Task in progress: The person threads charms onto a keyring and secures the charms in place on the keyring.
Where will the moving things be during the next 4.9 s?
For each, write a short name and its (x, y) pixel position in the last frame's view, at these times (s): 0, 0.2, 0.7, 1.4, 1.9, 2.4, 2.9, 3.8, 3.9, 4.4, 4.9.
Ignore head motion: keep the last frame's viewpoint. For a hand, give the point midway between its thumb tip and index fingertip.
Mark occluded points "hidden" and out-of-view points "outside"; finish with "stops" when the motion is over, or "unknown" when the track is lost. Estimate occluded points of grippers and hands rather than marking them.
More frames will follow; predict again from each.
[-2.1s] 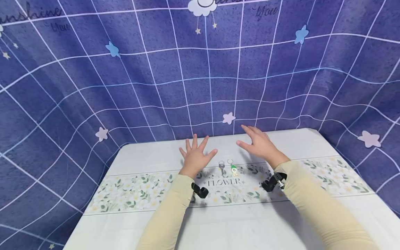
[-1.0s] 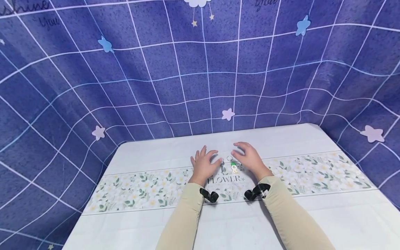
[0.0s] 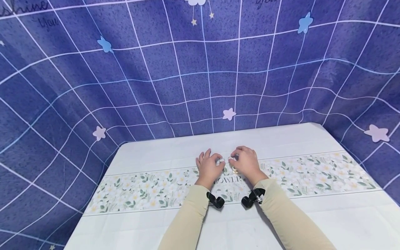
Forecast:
green and white keychain charm: (235, 168) (235, 168) (234, 168) (235, 169) (234, 168) (234, 168) (234, 166) (232, 159) (232, 158) (230, 157) (228, 157)
right hand: (227, 158) (227, 158) (227, 159) (227, 159) (228, 158) (228, 156) (228, 154) (227, 150) (227, 150) (225, 150) (223, 150)

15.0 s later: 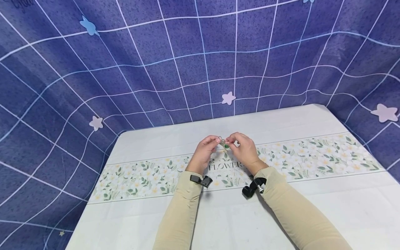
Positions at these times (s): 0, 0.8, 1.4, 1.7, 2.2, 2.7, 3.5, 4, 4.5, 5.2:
left hand: (216, 140) (215, 140) (215, 140) (214, 140) (218, 145) (217, 144) (215, 141) (214, 139) (213, 136) (210, 134)

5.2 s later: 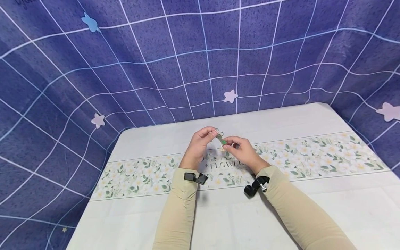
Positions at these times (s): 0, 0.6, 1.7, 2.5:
silver key with ring: (219, 137) (219, 142) (223, 148) (224, 150)
green and white keychain charm: (224, 144) (225, 154) (229, 157) (229, 157)
left hand: (212, 133) (213, 133) (220, 143) (220, 144)
right hand: (220, 144) (220, 152) (225, 156) (225, 155)

